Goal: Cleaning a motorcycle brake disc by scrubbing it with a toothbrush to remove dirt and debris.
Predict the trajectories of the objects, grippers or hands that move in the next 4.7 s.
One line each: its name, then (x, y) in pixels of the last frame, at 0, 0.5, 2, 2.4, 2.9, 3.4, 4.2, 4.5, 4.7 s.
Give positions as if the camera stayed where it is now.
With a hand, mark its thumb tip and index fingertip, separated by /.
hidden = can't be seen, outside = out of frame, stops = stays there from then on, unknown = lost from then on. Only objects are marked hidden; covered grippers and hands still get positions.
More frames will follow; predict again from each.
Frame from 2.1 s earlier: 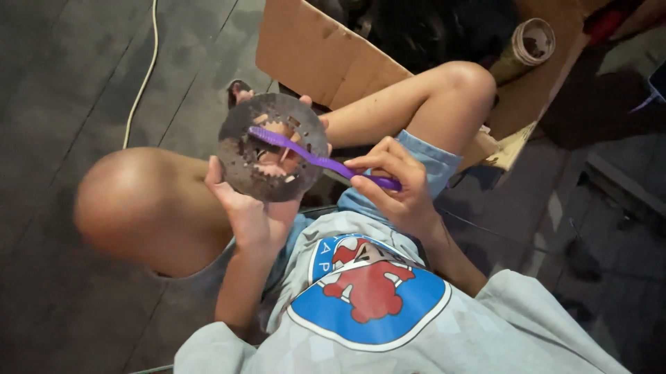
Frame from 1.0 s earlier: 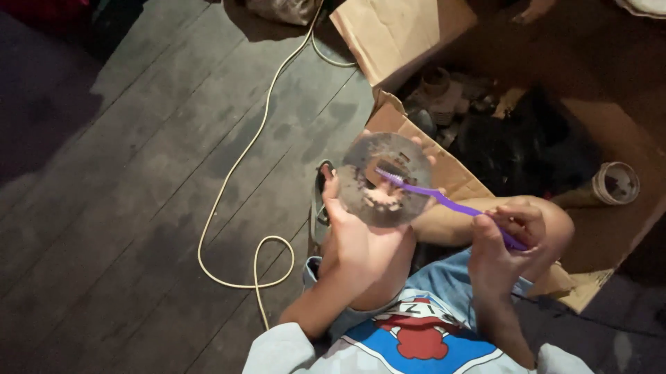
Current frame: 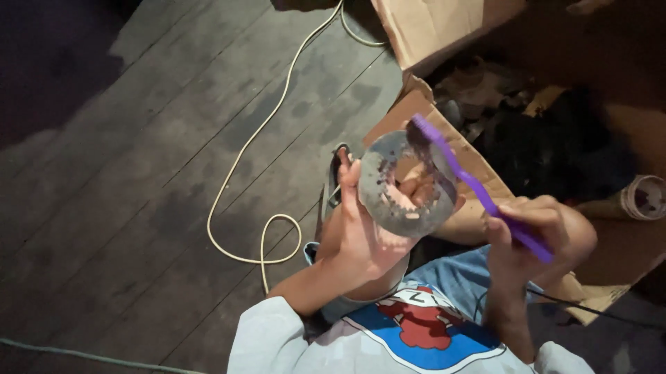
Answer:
round metal brake disc: (407, 183) (404, 182) (406, 172) (401, 179) (384, 175) (366, 165) (368, 167) stops
purple toothbrush: (479, 190) (465, 197) (428, 228) (432, 224) (476, 229) (439, 258) (439, 255) (444, 244) (474, 220)
left hand: (353, 161)/(405, 137) (363, 159)/(391, 154) (357, 143)/(393, 156) (360, 150)/(425, 131) (341, 155)/(375, 147) (324, 138)/(390, 113) (316, 142)/(389, 118) (317, 143)/(390, 122) (318, 146)/(390, 128)
right hand: (493, 217)/(508, 216) (471, 245)/(482, 227) (437, 265)/(452, 251) (452, 259)/(462, 254) (494, 260)/(503, 267) (457, 280)/(476, 278) (453, 281)/(466, 283) (466, 277)/(475, 274) (489, 248)/(500, 251)

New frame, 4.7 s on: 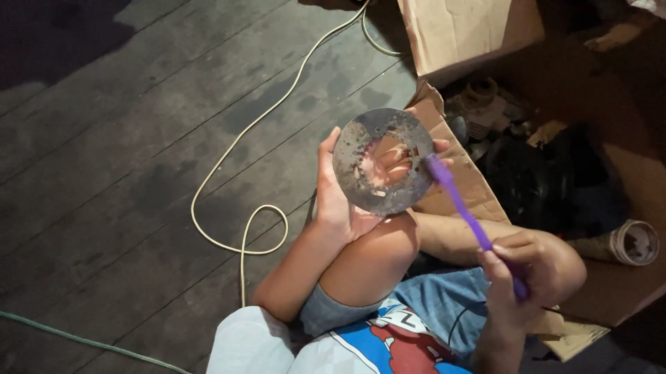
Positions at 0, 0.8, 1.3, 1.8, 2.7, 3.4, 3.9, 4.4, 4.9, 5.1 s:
purple toothbrush: (476, 226) (441, 258) (479, 231) (459, 245) (462, 246) (493, 225) (474, 245) (471, 236) (493, 232) (458, 253)
left hand: (338, 129)/(412, 121) (341, 131)/(414, 122) (340, 132)/(390, 129) (339, 132)/(413, 122) (340, 130)/(412, 116) (345, 133)/(415, 118) (347, 134)/(420, 122) (342, 133)/(420, 126) (343, 134)/(416, 123) (342, 135)/(417, 120)
right hand: (487, 255)/(498, 258) (457, 286)/(472, 288) (492, 261)/(495, 259) (478, 269)/(486, 268) (476, 268)/(489, 270) (508, 253)/(516, 253) (490, 272)/(498, 269) (486, 265)/(492, 259) (511, 255)/(519, 258) (484, 271)/(492, 269)

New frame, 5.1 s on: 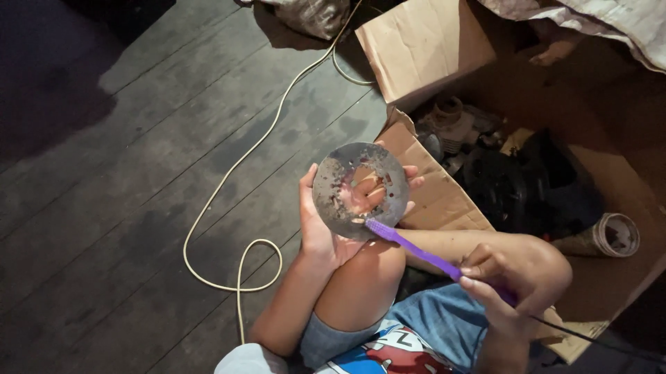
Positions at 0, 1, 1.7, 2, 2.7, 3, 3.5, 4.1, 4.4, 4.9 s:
round metal brake disc: (360, 191) (360, 193) (363, 186) (349, 188) (348, 185) (353, 189) (353, 189) (355, 188) stops
purple toothbrush: (440, 264) (466, 242) (468, 236) (462, 233) (424, 261) (424, 263) (447, 249) (442, 259) (435, 261) (456, 252)
left hand: (315, 165)/(382, 144) (314, 166)/(387, 155) (316, 164)/(370, 149) (305, 171)/(371, 147) (299, 174)/(363, 139) (303, 178)/(356, 155) (305, 177)/(368, 142) (306, 175)/(373, 150) (307, 177)/(368, 143) (309, 174)/(380, 149)
right hand: (466, 278)/(473, 276) (487, 265)/(494, 261) (487, 259)/(496, 256) (481, 258)/(479, 255) (442, 288)/(449, 281) (441, 291)/(452, 287) (465, 271)/(474, 265) (461, 278)/(466, 282) (452, 289)/(465, 286) (475, 275)/(477, 277)

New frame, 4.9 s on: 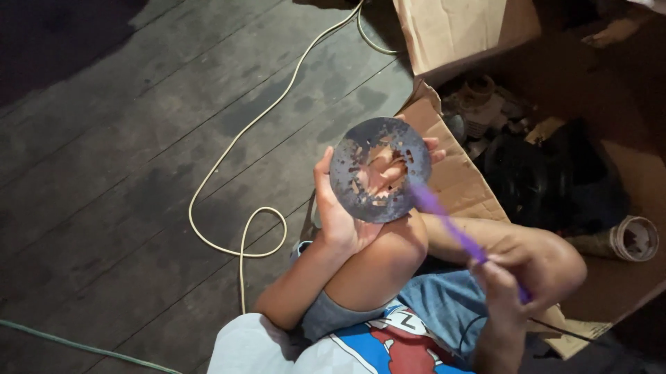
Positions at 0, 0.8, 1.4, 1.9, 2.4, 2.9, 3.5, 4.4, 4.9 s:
purple toothbrush: (468, 243) (465, 244) (467, 246) (461, 242) (436, 254) (480, 233) (445, 256) (469, 237) (454, 262)
left hand: (329, 147)/(409, 126) (330, 149)/(381, 147) (332, 151)/(404, 127) (325, 150)/(372, 149) (323, 153)/(378, 147) (329, 150)/(390, 149) (326, 150)/(383, 150) (333, 150)/(392, 135) (324, 150)/(379, 139)
right hand: (485, 268)/(487, 270) (493, 301)/(485, 265) (498, 301)/(489, 289) (468, 265)/(475, 282) (452, 285)/(464, 281) (502, 295)/(488, 283) (461, 283)/(474, 281) (488, 262)/(491, 263) (480, 287)/(486, 286)

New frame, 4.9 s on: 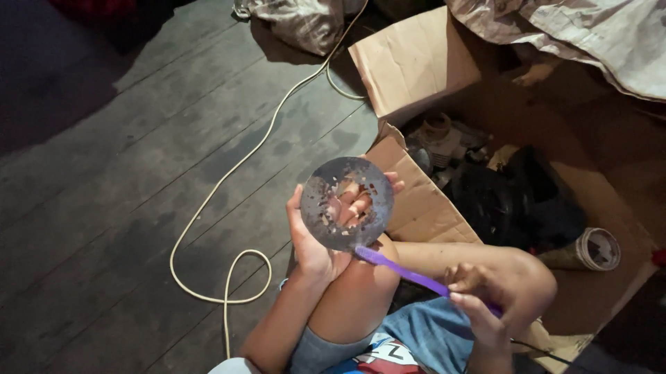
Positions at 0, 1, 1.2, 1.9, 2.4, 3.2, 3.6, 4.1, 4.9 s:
purple toothbrush: (428, 283) (419, 273) (443, 256) (451, 246) (412, 267) (427, 253) (443, 248) (416, 267) (432, 255)
left hand: (297, 188)/(346, 174) (299, 190)/(349, 180) (299, 192)/(349, 184) (306, 192)/(351, 191) (302, 190)/(353, 181) (303, 190)/(335, 202) (303, 189)/(351, 199) (304, 189)/(347, 184) (303, 190)/(370, 174)
right hand: (454, 305)/(460, 303) (443, 293)/(441, 274) (464, 280)/(455, 272) (474, 270)/(469, 254) (436, 289)/(431, 275) (450, 273)/(446, 256) (465, 267)/(457, 251) (440, 282)/(433, 270) (458, 276)/(456, 255)

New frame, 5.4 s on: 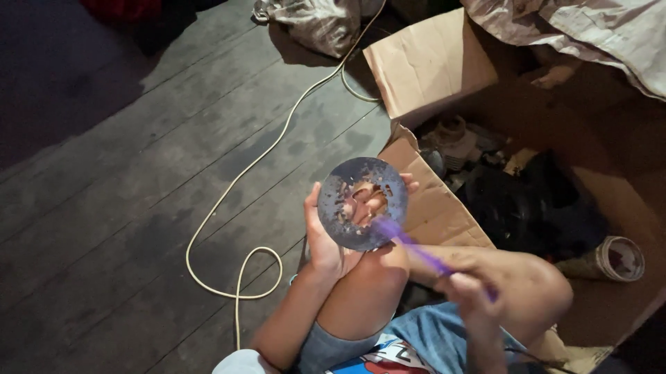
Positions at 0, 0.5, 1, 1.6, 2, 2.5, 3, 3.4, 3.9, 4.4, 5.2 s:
purple toothbrush: (435, 262) (433, 255) (453, 252) (456, 248) (451, 249) (423, 268) (457, 242) (440, 255) stops
left hand: (315, 183)/(365, 186) (314, 185)/(383, 170) (312, 186)/(383, 169) (314, 185)/(363, 193) (315, 186)/(364, 189) (316, 188)/(352, 207) (315, 185)/(367, 190) (317, 189)/(385, 171) (317, 187)/(389, 171) (315, 189)/(366, 179) (320, 189)/(347, 215)
right hand: (460, 282)/(457, 266) (458, 278)/(455, 258) (476, 277)/(474, 258) (480, 274)/(480, 254) (477, 271)/(469, 253) (449, 286)/(446, 267) (482, 263)/(472, 248) (459, 271)/(453, 256) (467, 278)/(464, 258) stops

